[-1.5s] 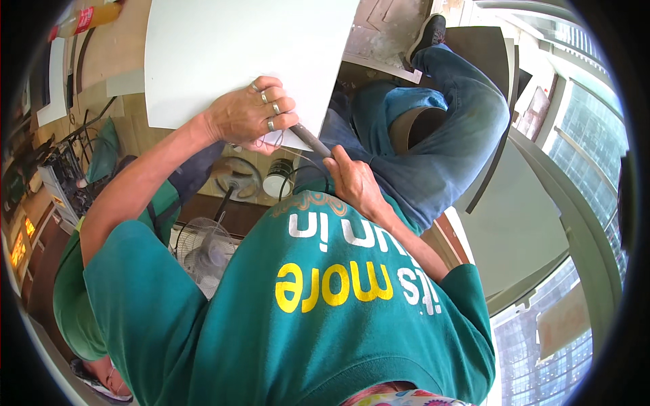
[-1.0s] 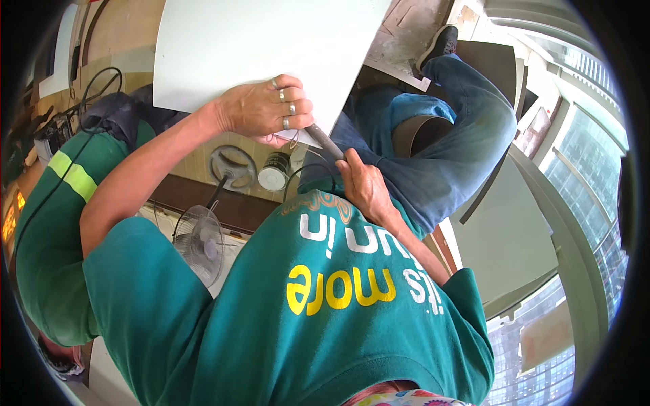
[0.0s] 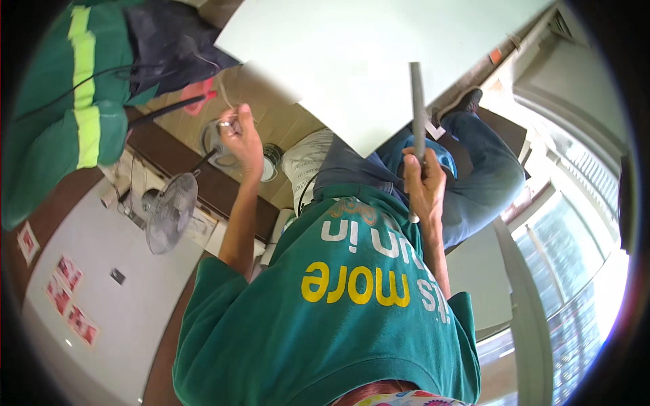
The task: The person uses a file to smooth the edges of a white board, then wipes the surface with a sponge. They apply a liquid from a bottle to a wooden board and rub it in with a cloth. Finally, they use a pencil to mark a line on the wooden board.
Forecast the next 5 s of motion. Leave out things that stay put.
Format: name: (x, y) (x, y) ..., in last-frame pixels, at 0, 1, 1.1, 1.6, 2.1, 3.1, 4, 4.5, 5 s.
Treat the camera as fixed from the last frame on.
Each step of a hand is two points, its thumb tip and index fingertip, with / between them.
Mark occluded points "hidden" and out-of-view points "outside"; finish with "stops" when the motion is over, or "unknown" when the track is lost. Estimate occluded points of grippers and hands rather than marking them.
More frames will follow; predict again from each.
metal file with pale handle: (417, 134) (380, 134) (390, 128) (374, 171) (373, 134) (412, 99) (442, 87) (431, 106) (456, 66)
left hand: (244, 108)/(244, 112) outside outside outside outside outside outside outside outside
right hand: (408, 156)/(406, 155) (392, 161)/(402, 156) (396, 155)/(406, 151) (383, 187)/(392, 183) (381, 159)/(390, 157) (418, 126)/(422, 130) (452, 117)/(450, 120) (439, 130)/(439, 130) (462, 92)/(461, 99)

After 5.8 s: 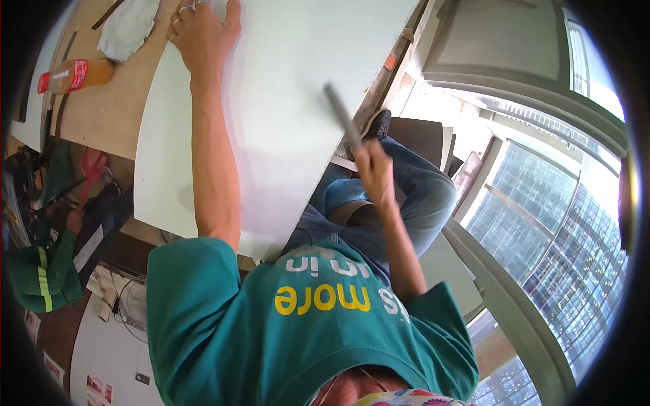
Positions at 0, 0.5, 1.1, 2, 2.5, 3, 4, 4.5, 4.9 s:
metal file with pale handle: (347, 126) (380, 53) (376, 88) (383, 65) (352, 112) (341, 122) (301, 242) (283, 233) (295, 244)
right hand: (360, 148)/(361, 153) (383, 75)/(383, 86) (381, 112)/(380, 119) (386, 90)/(382, 100) (359, 133)/(360, 142) (344, 144)/(346, 149) (312, 249)/(318, 243) (292, 248)/(300, 240) (306, 258)/(312, 252)

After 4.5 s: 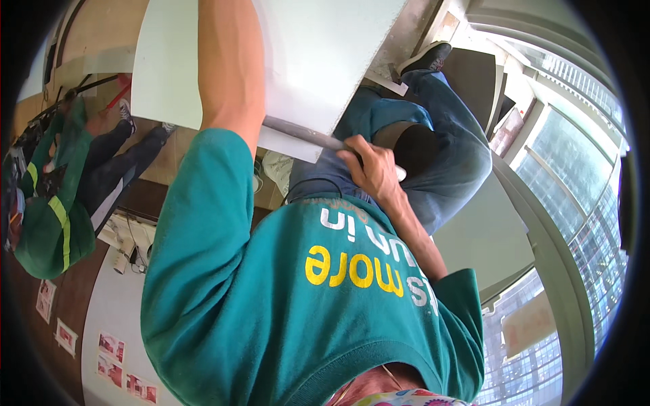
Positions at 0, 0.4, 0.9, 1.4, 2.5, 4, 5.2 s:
metal file with pale handle: (325, 141) (340, 157) (385, 77) (370, 49) (365, 64) stops
orange and grey sanding block: outside outside outside outside outside outside (350, 102)
right hand: (338, 158)/(348, 149) (354, 173)/(362, 166) (384, 76)/(381, 80) (368, 62)/(370, 57) outside (421, 2)/outside (343, 110)/(345, 96)

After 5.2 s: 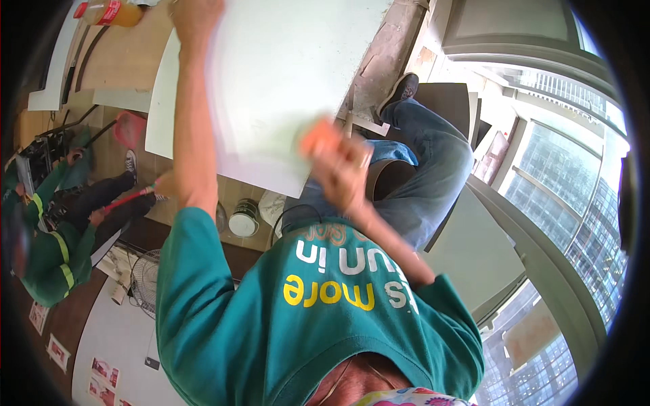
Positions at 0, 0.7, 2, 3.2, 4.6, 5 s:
orange and grey sanding block: (325, 142) (316, 129) (439, 23) hidden hidden hidden
left hand: outside outside outside (194, 4)/(175, 7) outside outside
right hand: (321, 150)/(320, 137) (316, 131)/(311, 115) (366, 52)/(367, 36) outside unknown

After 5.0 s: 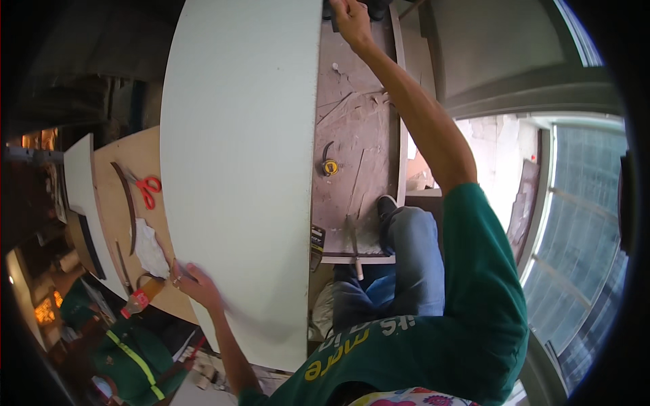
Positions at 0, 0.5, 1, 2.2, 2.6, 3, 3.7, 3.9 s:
orange and grey sanding block: (335, 10) hidden hidden (303, 62) (299, 11) outside (316, 255) (326, 121)
left hand: (190, 267)/(176, 262) (316, 35)/(310, 4) outside (193, 208)/(173, 199) (195, 207)/(173, 199) (197, 196)/(174, 187) (193, 186)/(174, 180) (196, 176)/(177, 168)
right hand: (334, 9)/outside (424, 181)/(427, 158) (434, 194)/(436, 172) (316, 82)/(303, 67) (310, 25)/(297, 11) outside (327, 268)/(311, 256) (324, 136)/(320, 112)

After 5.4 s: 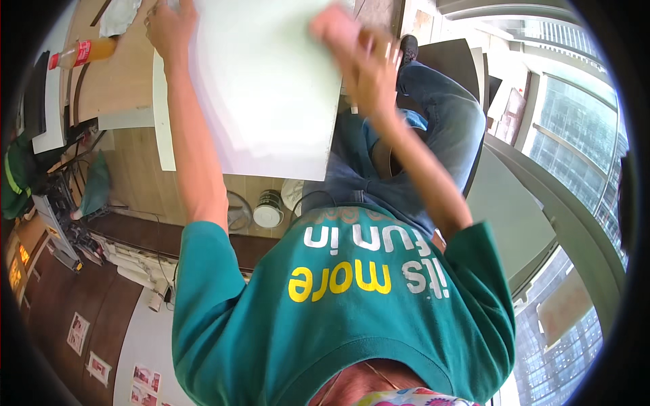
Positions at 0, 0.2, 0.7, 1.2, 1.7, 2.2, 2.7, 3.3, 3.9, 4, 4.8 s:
orange and grey sanding block: (339, 32) (312, 151) (319, 66) (341, 81) (418, 21) (439, 18) (420, 5) (444, 15) (480, 46) (477, 40) outside
left hand: outside (175, 4)/(163, 1) (174, 4)/outside outside (308, 60)/(311, 21) outside (321, 135)/(318, 91) outside outside outside (325, 146)/(320, 111)
right hand: (340, 59)/(332, 41) (317, 167)/(300, 165) (326, 98)/(310, 82) (326, 108)/(337, 87) (424, 20)/(439, 5) (438, 23)/(450, 13) outside (454, 17)/(455, 5) (488, 46)/(487, 35) (486, 42)/(484, 30) outside

